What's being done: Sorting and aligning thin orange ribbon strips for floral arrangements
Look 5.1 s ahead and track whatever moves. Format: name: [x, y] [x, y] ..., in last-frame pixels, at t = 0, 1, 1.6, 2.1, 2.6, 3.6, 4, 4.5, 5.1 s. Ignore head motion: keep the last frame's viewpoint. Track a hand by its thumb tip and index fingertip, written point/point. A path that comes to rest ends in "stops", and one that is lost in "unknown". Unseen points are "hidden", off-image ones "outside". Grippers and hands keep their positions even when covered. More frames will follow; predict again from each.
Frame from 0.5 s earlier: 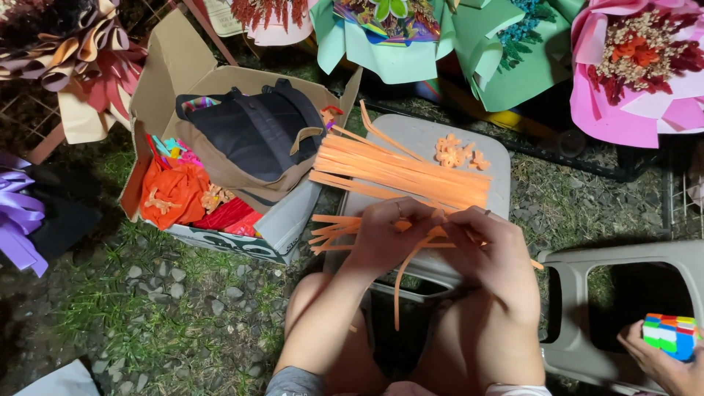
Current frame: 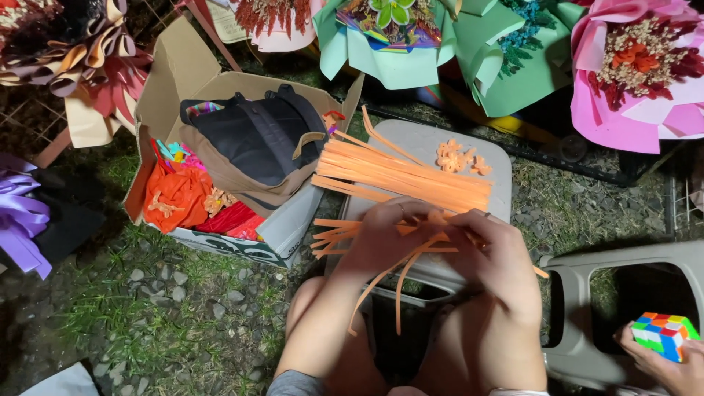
orange pipe cleaner strip with looped end: [436, 225] [436, 202] [438, 205] [431, 202] [433, 216] [448, 269] [460, 239] [455, 266] [451, 237]
left hand: [439, 224]/[442, 209] [424, 206]/[431, 187] [437, 203]/[441, 193] [432, 199]/[431, 194] [438, 212]/[434, 209] [452, 265]/[454, 269] [461, 247]/[452, 248] [463, 263]/[462, 261] [455, 240]/[454, 242]
right hand: [454, 234]/[445, 229] [455, 199]/[445, 191] [439, 202]/[445, 192] [438, 203]/[432, 186] [453, 205]/[454, 192] [461, 260]/[461, 265] [464, 243]/[464, 244] [466, 256]/[469, 256] [460, 224]/[453, 217]

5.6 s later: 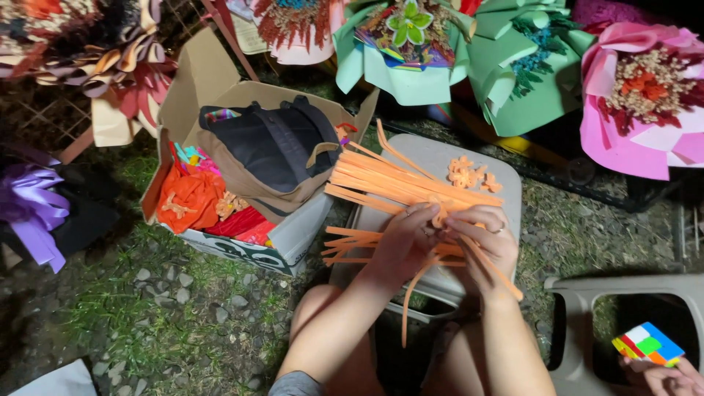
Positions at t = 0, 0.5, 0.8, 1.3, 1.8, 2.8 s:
left hand: [438, 206]/[432, 215] [450, 209]/[448, 221] [454, 217]/[449, 216] [453, 220]/[444, 213] [454, 219]/[449, 215] [442, 223]/[441, 230]
right hand: [443, 230]/[448, 224] [464, 225]/[479, 229] [462, 228]/[468, 227] [464, 229]/[472, 225] [463, 226]/[469, 227] [457, 235]/[454, 227]

